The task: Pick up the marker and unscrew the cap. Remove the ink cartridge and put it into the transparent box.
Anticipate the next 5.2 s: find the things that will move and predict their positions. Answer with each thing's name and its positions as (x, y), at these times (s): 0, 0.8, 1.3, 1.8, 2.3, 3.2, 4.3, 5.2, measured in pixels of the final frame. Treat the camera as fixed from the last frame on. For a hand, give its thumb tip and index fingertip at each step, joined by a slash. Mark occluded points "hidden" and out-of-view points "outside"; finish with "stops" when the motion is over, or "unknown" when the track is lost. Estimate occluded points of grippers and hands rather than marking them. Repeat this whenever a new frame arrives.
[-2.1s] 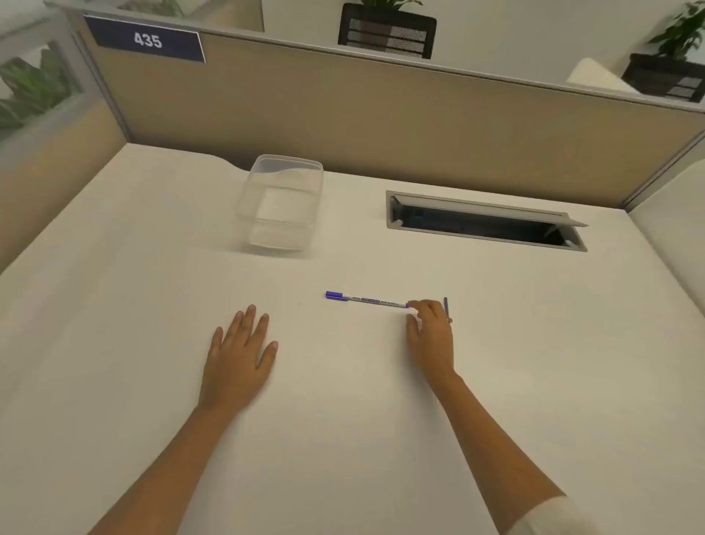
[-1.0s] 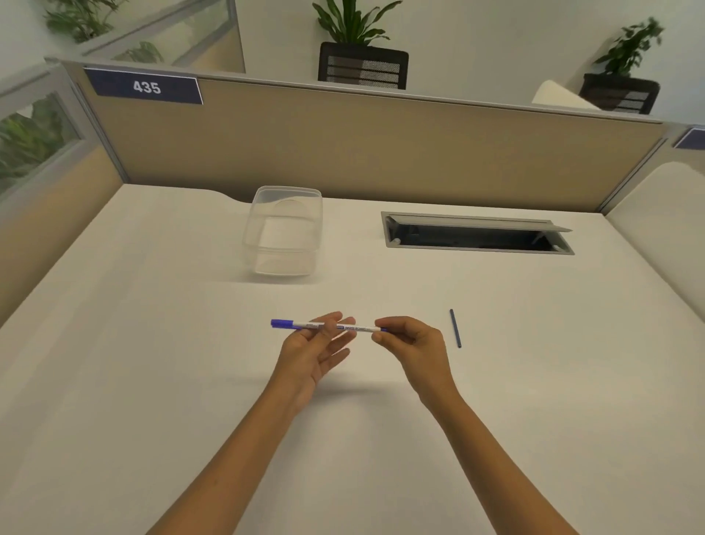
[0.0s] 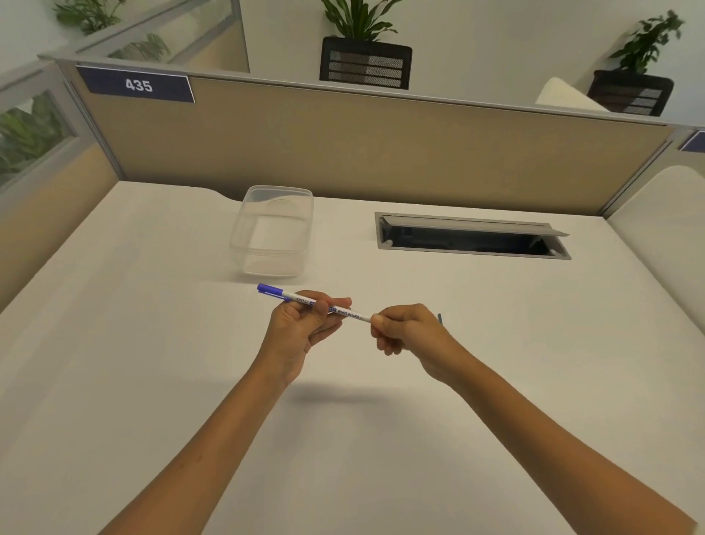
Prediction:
white marker with blue cap: (317, 304) (330, 290) (325, 288) (321, 288) (314, 284) (307, 288) (288, 326) (331, 300)
small blue end cap: hidden hidden hidden (383, 297) (375, 293) (366, 289) (373, 315) (376, 319)
left hand: (329, 299)/(334, 303) (338, 284)/(346, 285) (334, 283)/(343, 283) (327, 283)/(335, 282) (320, 279)/(328, 277) (312, 282)/(319, 280) (295, 321)/(303, 315) (335, 303)/(338, 303)
right hand: (373, 318)/(373, 337) (387, 290)/(389, 312) (382, 294)/(385, 306) (378, 303)/(380, 302) (365, 298)/(368, 299) (379, 287)/(376, 300) (386, 325)/(381, 320) (390, 330)/(385, 330)

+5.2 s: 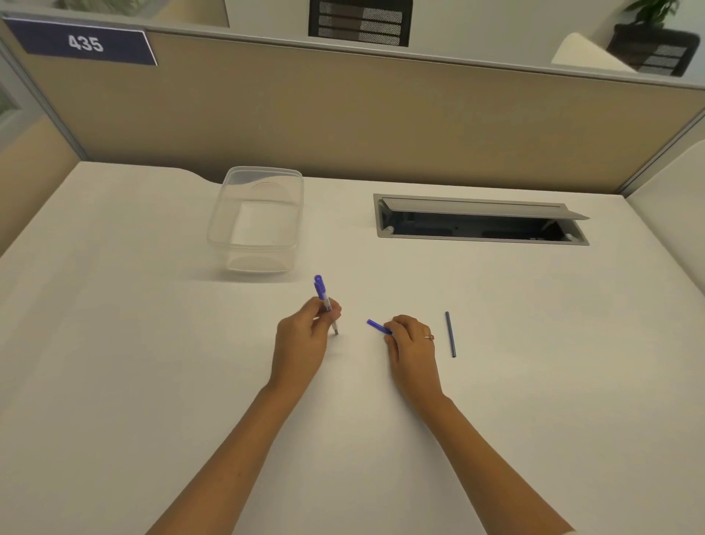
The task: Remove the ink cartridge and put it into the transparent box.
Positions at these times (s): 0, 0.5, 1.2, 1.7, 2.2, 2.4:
white marker with blue cap: (327, 304) (261, 314) (223, 329) (204, 304) (203, 298) (204, 298)
small blue end cap: (379, 327) (378, 328) (367, 325) (359, 322) hidden hidden
thin dark blue ink cartridge: hidden (336, 328) (331, 329) (290, 213) (256, 215) (260, 226)
left hand: (332, 310)/(334, 309) (263, 306)/(269, 309) (230, 327)/(233, 326) (216, 306)/(216, 303) (215, 300)/(214, 295) (215, 300)/(214, 295)
right hand: (394, 335)/(388, 333) (393, 336)/(389, 331) (350, 335)/(337, 326) (295, 220)/(295, 221) (262, 212)/(261, 206) (264, 217)/(262, 211)

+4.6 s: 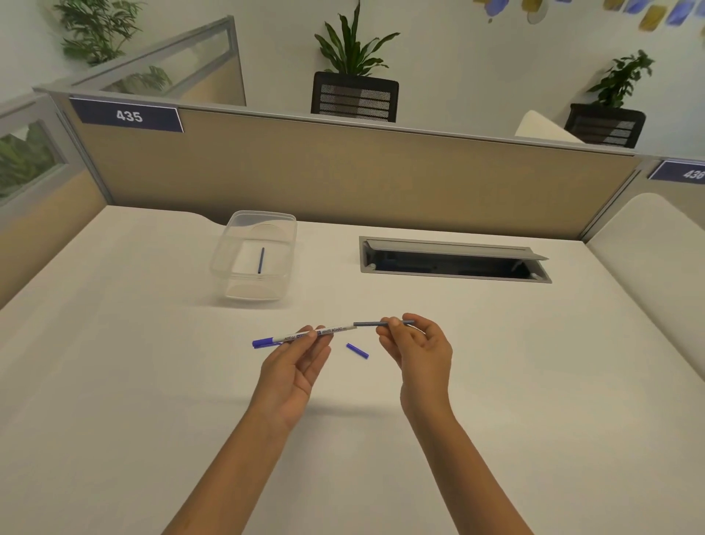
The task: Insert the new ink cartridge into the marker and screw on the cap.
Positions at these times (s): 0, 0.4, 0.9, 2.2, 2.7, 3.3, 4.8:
white marker with blue cap: (304, 335) (306, 333) (307, 329) (278, 351) (282, 354) (282, 354) (309, 290)
small blue end cap: (357, 351) (357, 351) (357, 351) (331, 351) (333, 354) (331, 356) (374, 296)
left hand: (315, 336)/(316, 329) (315, 332)/(319, 326) (315, 329)/(322, 324) (285, 349)/(288, 347) (289, 353)/(292, 351) (290, 354)/(292, 349) (317, 287)/(328, 284)
right hand: (395, 317)/(401, 314) (396, 314)/(405, 308) (366, 315)/(356, 313) (339, 357)/(335, 354) (335, 358)/(329, 352) (329, 358)/(330, 358) (377, 293)/(372, 304)

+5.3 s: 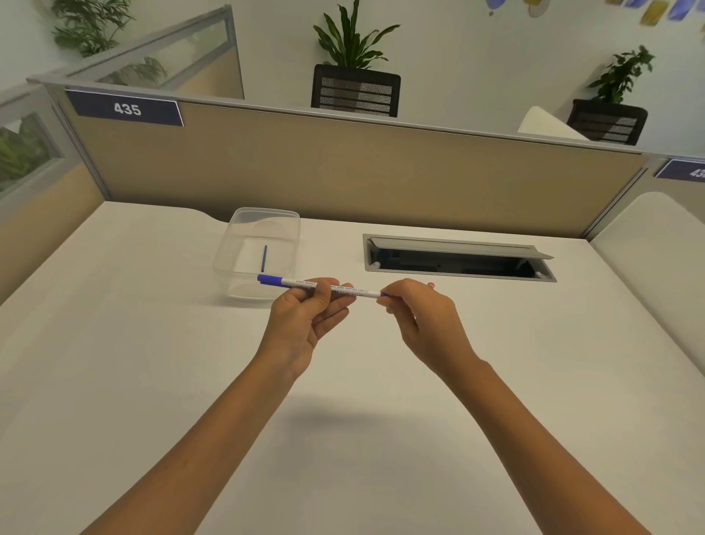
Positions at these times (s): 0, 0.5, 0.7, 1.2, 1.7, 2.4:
white marker with blue cap: (321, 287) (322, 287) (325, 294) (341, 311) (339, 346) (341, 353)
left hand: (326, 281)/(340, 280) (328, 281)/(340, 280) (331, 288)/(340, 288) (318, 306)/(321, 303) (305, 349)/(311, 343) (301, 353)/(302, 349)
right hand: (383, 297)/(383, 299) (387, 290)/(384, 296) (379, 298)/(381, 295) (391, 316)/(389, 311) (384, 352)/(376, 349) (386, 355)/(382, 354)

